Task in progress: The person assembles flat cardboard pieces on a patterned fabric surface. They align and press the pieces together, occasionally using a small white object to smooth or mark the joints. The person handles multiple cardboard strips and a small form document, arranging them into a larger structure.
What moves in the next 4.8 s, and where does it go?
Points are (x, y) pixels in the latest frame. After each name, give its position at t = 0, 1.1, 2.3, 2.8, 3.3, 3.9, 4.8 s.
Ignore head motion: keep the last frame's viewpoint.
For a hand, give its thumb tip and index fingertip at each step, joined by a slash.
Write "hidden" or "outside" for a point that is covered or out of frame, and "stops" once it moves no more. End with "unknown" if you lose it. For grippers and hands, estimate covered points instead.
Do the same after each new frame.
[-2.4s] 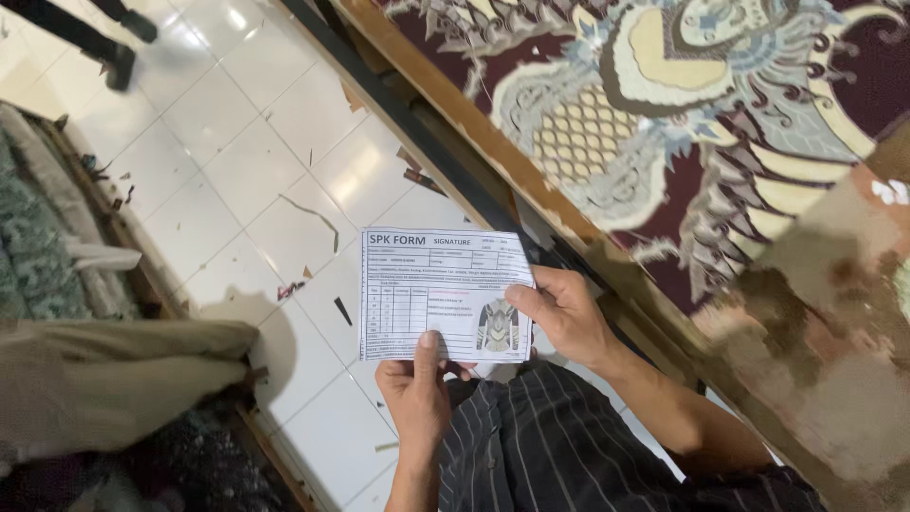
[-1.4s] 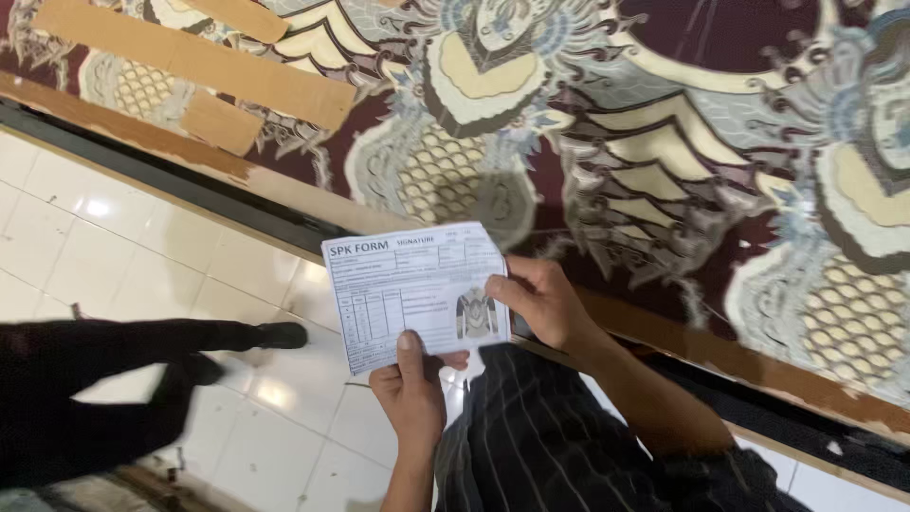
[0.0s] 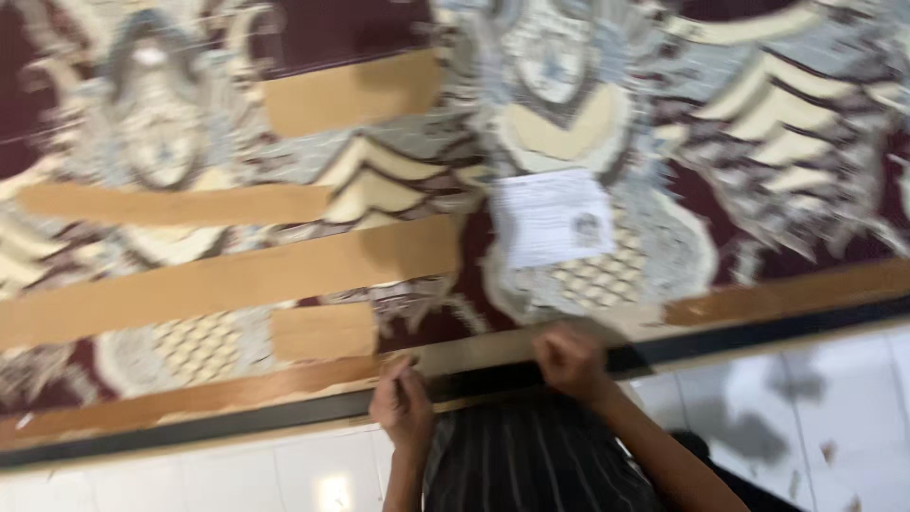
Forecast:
wide cardboard template with clipped corners: (353, 92) (353, 92) (322, 306) (343, 287) (370, 295) (319, 322) (311, 327)
small white chalk: hidden hidden (429, 292) hidden hidden (347, 157) (347, 242)
left hand: (405, 365)/(407, 357) (263, 352)/(257, 336) (255, 347)/(249, 335) (280, 346)/(264, 341) (303, 345)/(276, 334) (257, 372)/(234, 371) (252, 358)/(225, 357)
right hand: (539, 340)/(547, 345) (434, 145)/(446, 149) (408, 293)/(417, 293) (422, 278)/(429, 267) (420, 255)/(422, 236) (343, 163)/(341, 148) (285, 218)/(284, 215)

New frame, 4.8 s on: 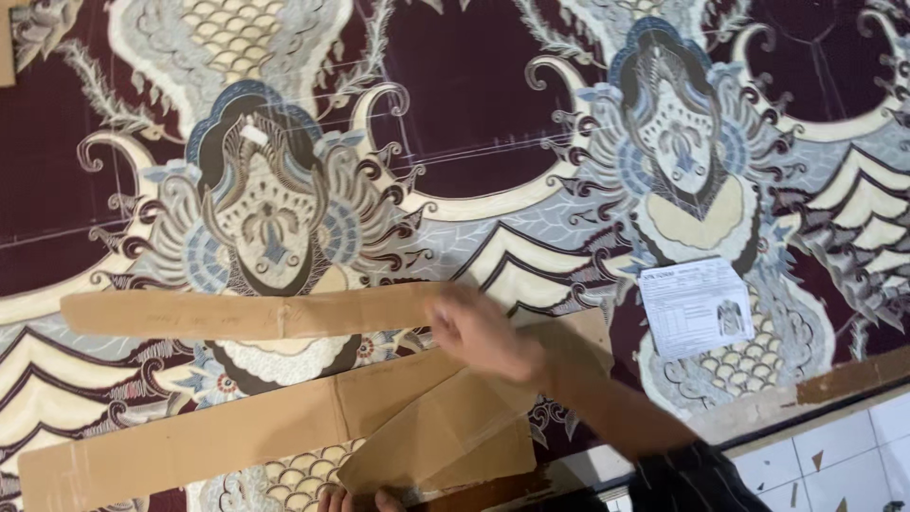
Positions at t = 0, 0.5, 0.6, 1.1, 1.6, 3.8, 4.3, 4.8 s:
wide cardboard template with clipped corners: (438, 431) (441, 429) (447, 432) (456, 432) (446, 453) (267, 442) (306, 416) (125, 287)
small white chalk: (500, 341) (512, 398) (514, 399) hidden hidden hidden hidden hidden
left hand: (369, 478)/(340, 481) (379, 479)/(351, 482) (383, 483)/(355, 487) outside/(364, 505) outside unknown
right hand: (432, 321)/(430, 319) (511, 404)/(507, 384) (512, 404)/(511, 387) (558, 384)/(549, 371) (574, 395)/(562, 380) (380, 398)/(367, 388) (404, 408)/(396, 402) (212, 285)/(227, 299)

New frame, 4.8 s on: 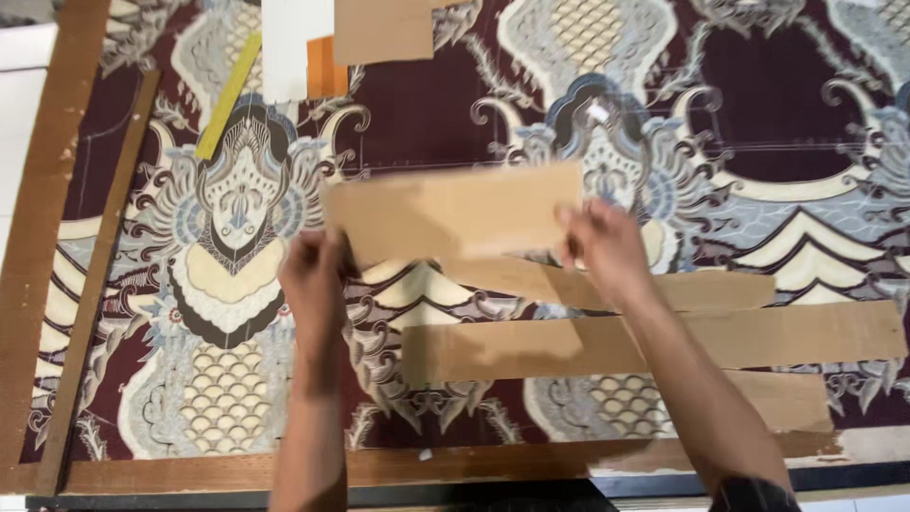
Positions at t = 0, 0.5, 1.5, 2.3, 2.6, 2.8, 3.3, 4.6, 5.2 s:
wide cardboard template with clipped corners: (455, 213) (430, 192) (426, 187) (428, 187) (426, 186) (429, 185) (438, 191) (451, 192) (442, 192)
left hand: (339, 234)/(341, 252) (359, 198)/(351, 199) (383, 208)/(364, 181) (383, 209)/(365, 182) (391, 211)/(371, 183) (391, 212)/(373, 184) (399, 209)/(382, 186) (437, 200)/(414, 180) (446, 199)/(404, 178)
right hand: (564, 216)/(564, 229) (503, 190)/(515, 197) (502, 191)/(519, 196) (500, 192)/(508, 175) (503, 189)/(512, 173) (504, 189)/(513, 174) (511, 192)/(520, 176) (527, 190)/(531, 175) (530, 188)/(531, 173)

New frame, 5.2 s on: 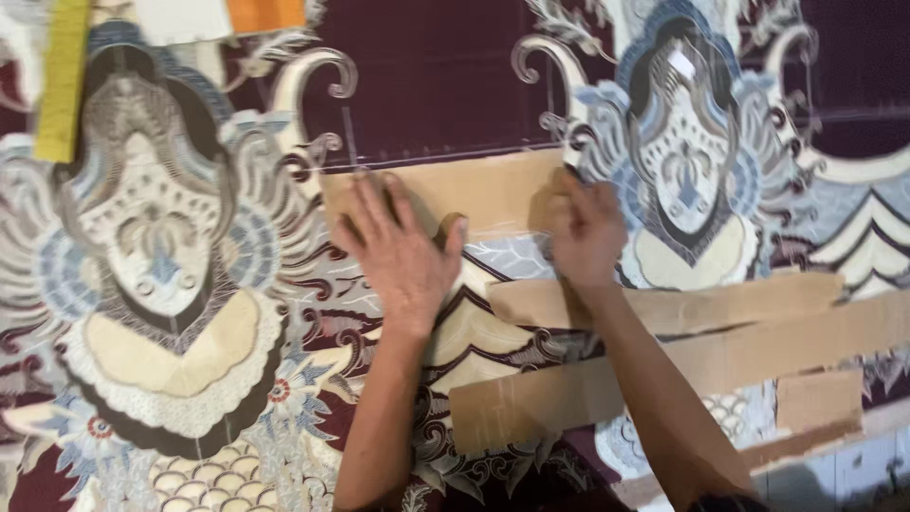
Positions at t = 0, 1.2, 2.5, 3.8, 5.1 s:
wide cardboard template with clipped corners: (445, 199) (447, 207) (466, 197) (436, 209) (454, 199)
small white chalk: hidden (328, 159) (328, 168) (455, 221) hidden
left hand: (459, 216)/(386, 176) (454, 221)/(404, 171) (479, 218)/(436, 167) (417, 228)/(395, 189) (381, 223)/(395, 193)
right hand: (568, 200)/(568, 177) (328, 154)/(327, 149) (328, 153)/(331, 153) (457, 231)/(445, 211) (382, 255)/(371, 259)

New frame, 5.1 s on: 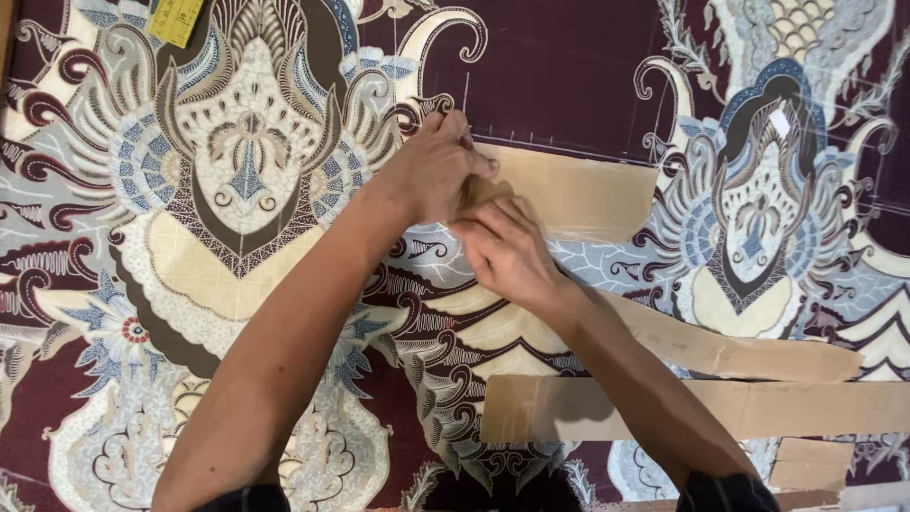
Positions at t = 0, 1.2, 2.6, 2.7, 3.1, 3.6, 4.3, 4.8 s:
wide cardboard template with clipped corners: (547, 192) (670, 173) (601, 179) (600, 181) (614, 181) (535, 179) (567, 171) (624, 209)
small white chalk: hidden (725, 197) hidden hidden (594, 166) (432, 122) (612, 163) (621, 321)
left hand: (470, 198)/(489, 172) (568, 198)/(577, 187) (635, 219)/(642, 182) (636, 217)/(642, 182) (537, 205)/(500, 153) (528, 219)/(473, 153) (540, 209)/(480, 157) (514, 226)/(449, 203)
right hand: (468, 230)/(458, 231) (723, 206)/(724, 199) (638, 241)/(636, 242) (641, 244)/(638, 241) (604, 170)/(601, 160) (447, 126)/(438, 114) (625, 179)/(613, 167) (733, 249)/(731, 240)

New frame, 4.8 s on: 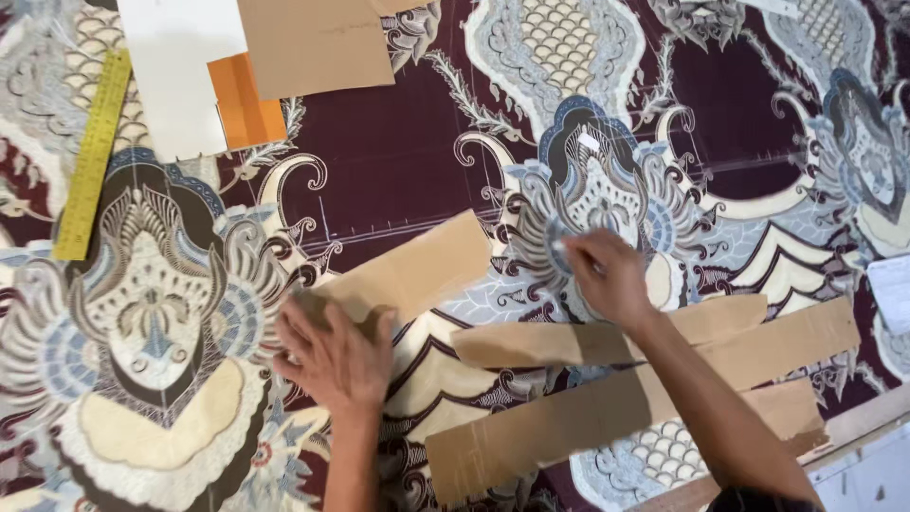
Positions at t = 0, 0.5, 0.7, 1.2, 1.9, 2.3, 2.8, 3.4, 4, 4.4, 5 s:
wide cardboard template with clipped corners: (394, 279) (332, 383) outside outside outside hidden hidden hidden hidden hidden hidden
small cardboard rectangle: (782, 410) (782, 410) (782, 410) (782, 410) (782, 410) (782, 410) (775, 399) (809, 373) (804, 369) (765, 383) (773, 387)
small white chalk: (517, 350) (590, 469) (619, 481) (635, 497) hidden hidden hidden (818, 351) (812, 348) (775, 357) (769, 371)
left hand: (391, 309)/(333, 313) (317, 412)/(254, 438) (265, 503)/outside (598, 476)/(578, 456) (659, 466)/(657, 442) (677, 458)/(681, 436) (740, 440)/(738, 413) (708, 432)/(704, 406) (703, 423)/(712, 395) (716, 417)/(728, 400) (724, 409)/(725, 391)
right hand: (570, 255)/(566, 249) (598, 467)/(594, 458) (627, 480)/(624, 469) (651, 511)/(643, 501) (789, 370)/(793, 357) (785, 375)/(789, 365) (773, 388)/(781, 371) (806, 355)/(802, 343) (804, 350)/(795, 339) (766, 363)/(757, 350) (773, 388)/(766, 376)

